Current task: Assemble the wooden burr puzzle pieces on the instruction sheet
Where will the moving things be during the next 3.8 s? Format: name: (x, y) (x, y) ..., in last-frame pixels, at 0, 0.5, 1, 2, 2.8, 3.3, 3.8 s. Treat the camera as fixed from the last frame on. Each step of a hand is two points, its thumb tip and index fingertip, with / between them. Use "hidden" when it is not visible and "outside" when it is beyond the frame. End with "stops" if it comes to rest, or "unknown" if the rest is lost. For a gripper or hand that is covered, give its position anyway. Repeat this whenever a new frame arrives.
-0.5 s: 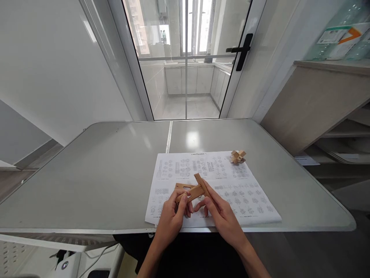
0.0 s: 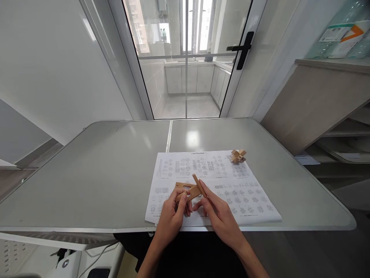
flat notched wooden puzzle piece: (200, 186) (200, 187) (200, 187) (200, 186) (198, 186) (198, 187) (193, 190)
left hand: (187, 193)/(190, 197) (187, 193)/(190, 198) (188, 193)/(190, 198) (188, 194)/(192, 197) (188, 193)/(191, 198) (188, 194)/(192, 199) (194, 197)/(196, 200)
right hand: (205, 199)/(200, 179) (204, 200)/(199, 179) (204, 201)/(199, 180) (205, 201)/(201, 179) (203, 202)/(200, 180) (204, 202)/(199, 180) (200, 204)/(194, 183)

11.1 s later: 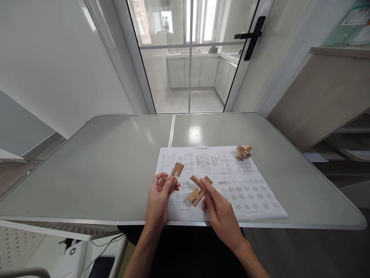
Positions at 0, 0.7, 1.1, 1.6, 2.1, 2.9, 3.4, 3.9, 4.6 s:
flat slotted wooden piece with dark mark: (199, 192) (198, 194) (197, 194) (198, 194) (200, 194) (198, 194) (196, 196) (202, 196) (256, 165)
flat notched wooden puzzle piece: (200, 185) (199, 187) (198, 187) (200, 188) (205, 189) (199, 190) (197, 194) (202, 194) (257, 165)
flat wooden piece with long slot: (175, 175) (189, 182) (191, 181) (190, 179) (199, 184) (200, 188) (197, 192) (202, 194) (258, 163)
left hand: (173, 176)/(168, 178) (189, 185)/(191, 177) (188, 184)/(193, 179) (189, 187)/(192, 176) (190, 192)/(201, 179) (199, 190)/(190, 170) (210, 201)/(195, 172) (199, 202)/(183, 170) (160, 186)/(150, 172)
right hand: (207, 197)/(200, 179) (206, 198)/(196, 182) (206, 198)/(196, 183) (207, 198)/(199, 182) (208, 197)/(203, 179) (205, 200)/(207, 175) (204, 204)/(204, 177) (210, 202)/(204, 178) (261, 173)/(261, 162)

